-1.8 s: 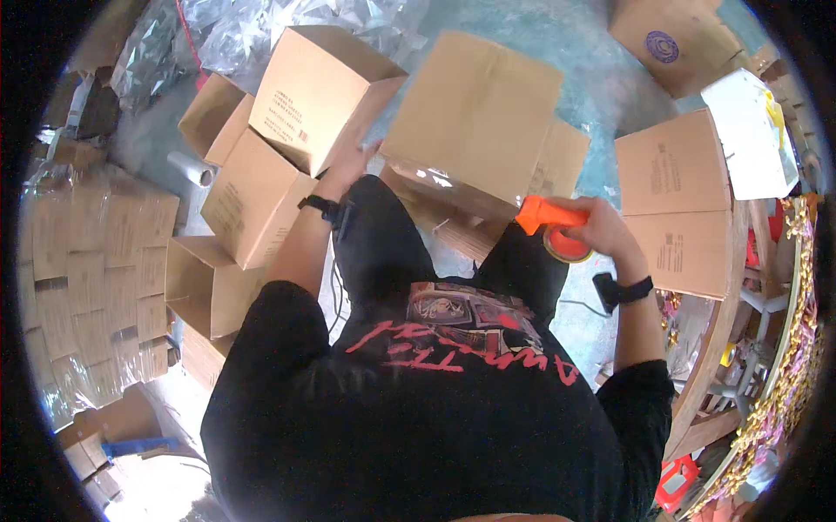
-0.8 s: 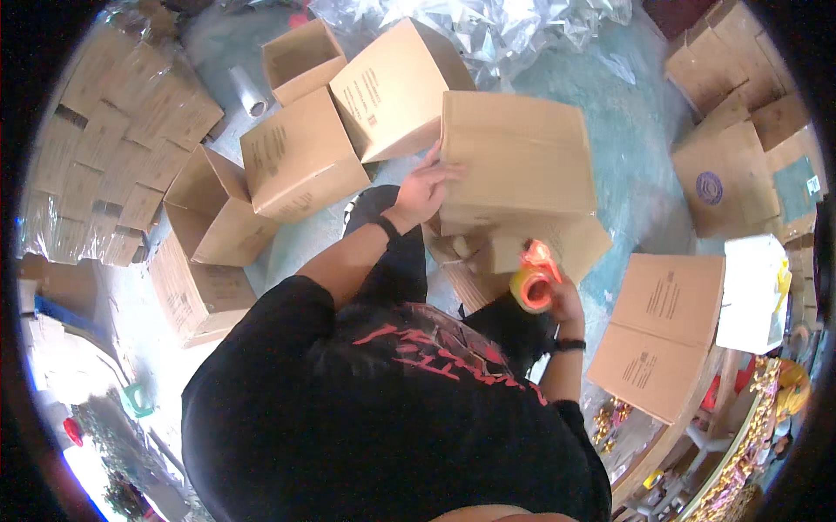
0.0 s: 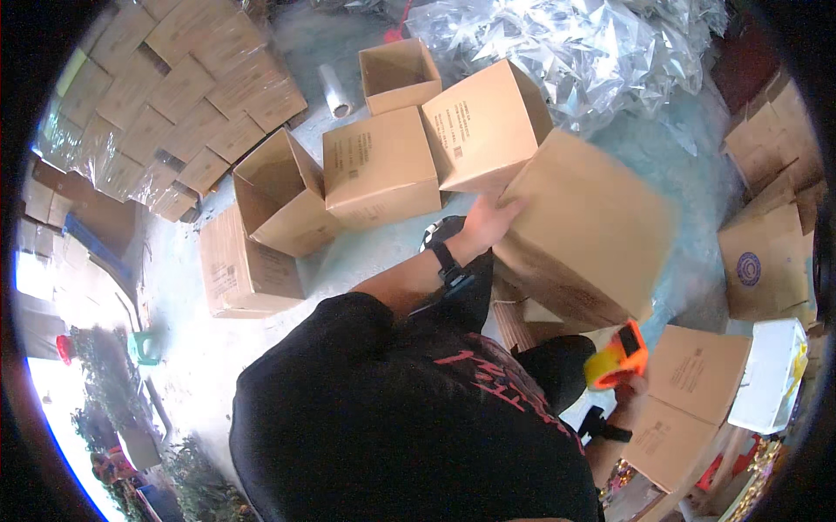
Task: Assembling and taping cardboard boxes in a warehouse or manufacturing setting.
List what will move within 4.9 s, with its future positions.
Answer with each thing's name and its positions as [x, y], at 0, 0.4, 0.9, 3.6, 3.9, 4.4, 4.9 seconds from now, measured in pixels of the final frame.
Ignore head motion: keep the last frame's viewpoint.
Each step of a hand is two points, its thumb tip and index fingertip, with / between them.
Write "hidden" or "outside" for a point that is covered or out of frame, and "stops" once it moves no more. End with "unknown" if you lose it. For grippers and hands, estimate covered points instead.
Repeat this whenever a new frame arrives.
orange tape dispenser: [617, 359] [550, 295] [635, 404] [677, 516] outside [577, 353] [524, 337]
brown cardboard box: [584, 224] [431, 90] [429, 130] stops
brown cardboard box: [686, 402] [686, 402] [686, 402] [648, 390] [680, 407] [619, 312] [583, 309]
left hand: [524, 200]/[521, 187] [280, 85]/[201, 67] [412, 239]/[408, 220] unknown
right hand: [627, 377]/[629, 329] [563, 308]/[572, 260] [631, 414]/[639, 406] [678, 518]/[699, 510] outside [582, 376]/[622, 328] [531, 355]/[562, 325]

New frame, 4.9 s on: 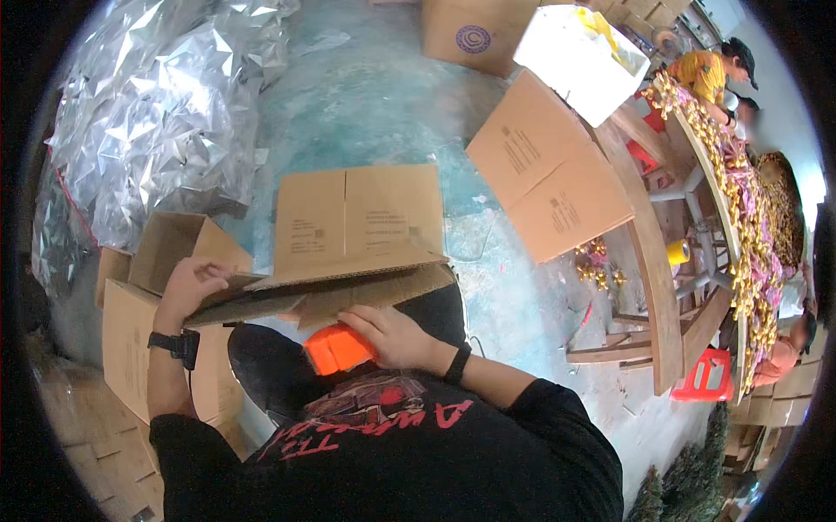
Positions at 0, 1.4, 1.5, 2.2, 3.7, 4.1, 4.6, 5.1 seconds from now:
orange tape dispenser: [340, 350] [322, 281] [321, 272] [344, 286] [305, 261] [299, 257] [303, 260] [289, 260]
brown cardboard box: [327, 290] [293, 255] [289, 253] [285, 267] [315, 261] [300, 266] [307, 260] [321, 254]
left hand: [225, 289]/[226, 270] [277, 364]/[275, 312] [274, 352]/[273, 304] [255, 254]/[219, 253] [262, 238]/[255, 239] [270, 243]/[286, 242] [232, 240]/[243, 246] [261, 266]/[265, 277]
right hand: [368, 344]/[341, 310] [342, 286]/[320, 267] [342, 279]/[320, 257] [361, 291]/[349, 256] [323, 283]/[301, 239] [317, 283]/[292, 237] [326, 284]/[295, 238] [299, 275]/[288, 242]

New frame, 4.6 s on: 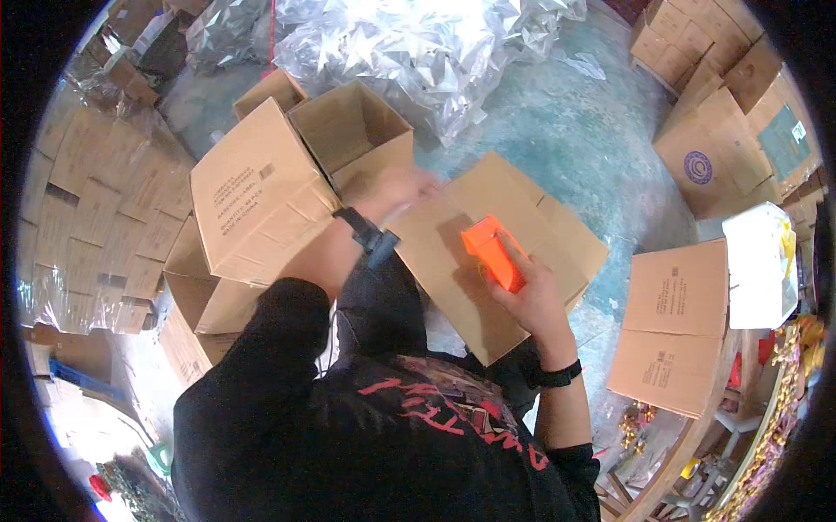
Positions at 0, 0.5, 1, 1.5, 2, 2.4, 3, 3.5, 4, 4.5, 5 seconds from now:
orange tape dispenser: [494, 253] [474, 237] [481, 245] [574, 370] [546, 345] [543, 316] [529, 338] [563, 297] [518, 355] [525, 366] [553, 387]
brown cardboard box: [494, 254] [495, 252] [504, 252] [503, 255] [503, 257] [493, 253] [490, 243] [528, 236] [541, 248] stops
left hand: [435, 174]/[437, 186] [426, 209]/[419, 219] [461, 181]/[446, 197] [448, 177]/[425, 195] [459, 190]/[433, 194] [457, 208]/[450, 202] [424, 191]/[419, 182] [449, 260]/[467, 293] [496, 301]/[499, 323] [479, 286]/[483, 288] [415, 187]/[412, 193]
right hand: [493, 287]/[503, 231] [473, 256]/[483, 221] [484, 278]/[488, 229] [582, 401]/[580, 359] [548, 349]/[546, 327] [542, 323]/[550, 308] [537, 354]/[532, 331] [563, 317]/[571, 284] [518, 383]/[540, 333] [509, 402]/[529, 360] [553, 422]/[561, 383]

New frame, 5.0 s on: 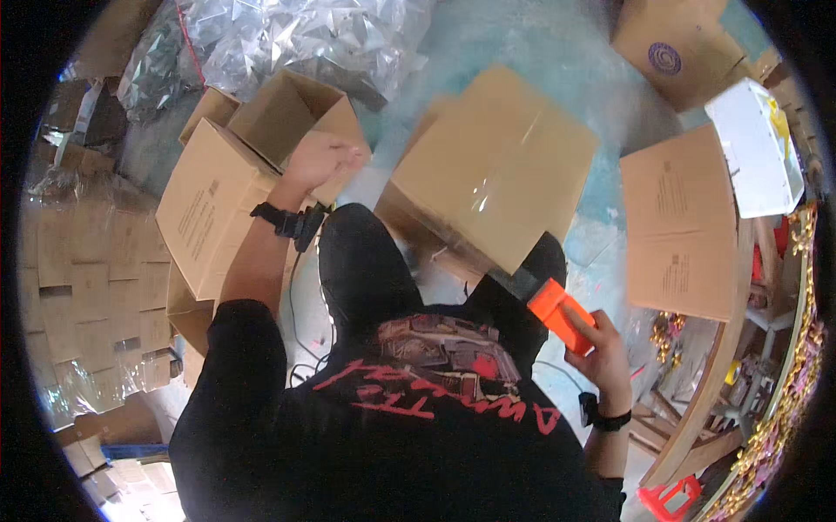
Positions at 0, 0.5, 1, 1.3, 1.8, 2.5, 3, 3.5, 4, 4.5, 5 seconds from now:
orange tape dispenser: [562, 316] [533, 296] [456, 258] [467, 274] [551, 265] [438, 284] [484, 255] [503, 255] [487, 275] [542, 257] [526, 244]
brown cardboard box: [490, 176] [496, 173] [507, 146] [463, 142] [452, 122] [476, 151] [482, 147] [472, 132] stops
left hand: [354, 149]/[355, 156] [396, 160]/[397, 156] [471, 167]/[435, 139] [381, 134]/[371, 121] [365, 115]/[360, 130] [420, 63]/[392, 54] [453, 220]/[466, 164] [427, 177]/[433, 165] [454, 228]/[459, 243] [359, 108]/[355, 120] [362, 135]/[364, 144]
right hand: [572, 353]/[568, 310] [536, 296]/[530, 269] [433, 241]/[439, 222] [467, 280]/[466, 256] [565, 274]/[558, 248] [448, 295]/[436, 268] [495, 283]/[498, 234] [508, 283]/[530, 208] [510, 317]/[490, 262] [560, 294]/[546, 245] [529, 249]/[516, 218]

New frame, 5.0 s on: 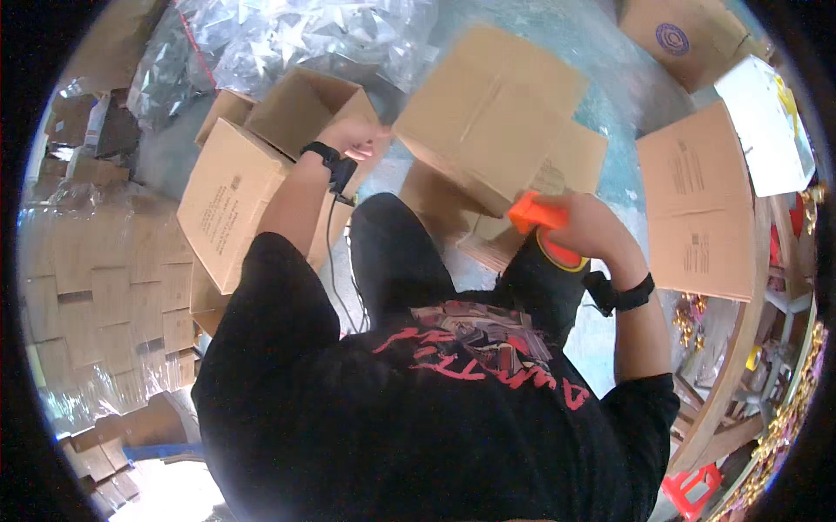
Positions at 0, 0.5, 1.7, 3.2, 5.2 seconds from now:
orange tape dispenser: [549, 226] [481, 249] [625, 166] [715, 296] [777, 329]
brown cardboard box: [486, 120] [486, 139] [505, 137] [256, 39] [256, 39]
brown cardboard box: [696, 206] [696, 206] [696, 206] [696, 206] [697, 255]
left hand: [380, 127]/[383, 135] [389, 102]/[379, 98] [462, 202]/[431, 170] outside unknown
right hand: [552, 230]/[538, 200] [482, 253]/[479, 237] [633, 173]/[624, 155] [712, 301]/[719, 298] [769, 353]/[792, 314]

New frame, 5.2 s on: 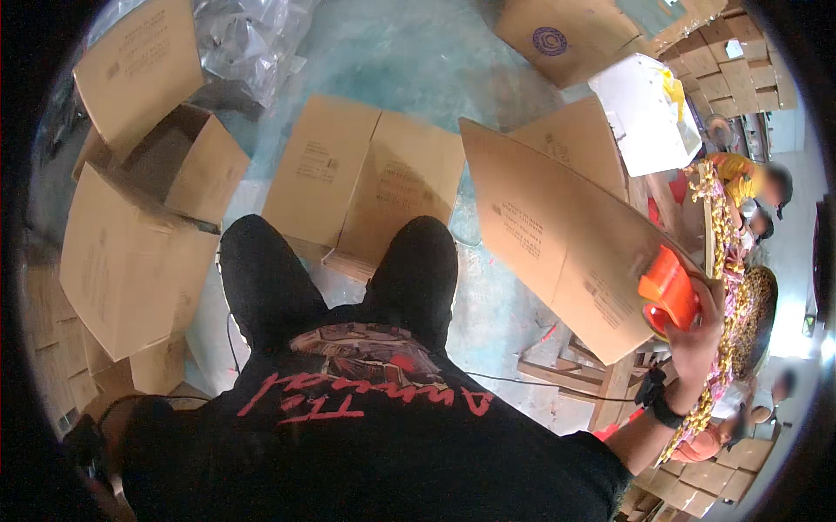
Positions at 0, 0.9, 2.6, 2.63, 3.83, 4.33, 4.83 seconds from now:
orange tape dispenser: [669, 292] [671, 431] [550, 429] [549, 428] [564, 246] [422, 189] [351, 169]
brown cardboard box: [568, 241] [417, 277] [400, 235] [400, 236] [311, 171] [326, 161] [330, 146]
right hand: [666, 314]/[685, 277] [697, 414]/[711, 388] [552, 401]/[588, 388] [548, 404]/[586, 389] [571, 233]/[518, 175] [447, 191]/[400, 158] [366, 168]/[343, 156]

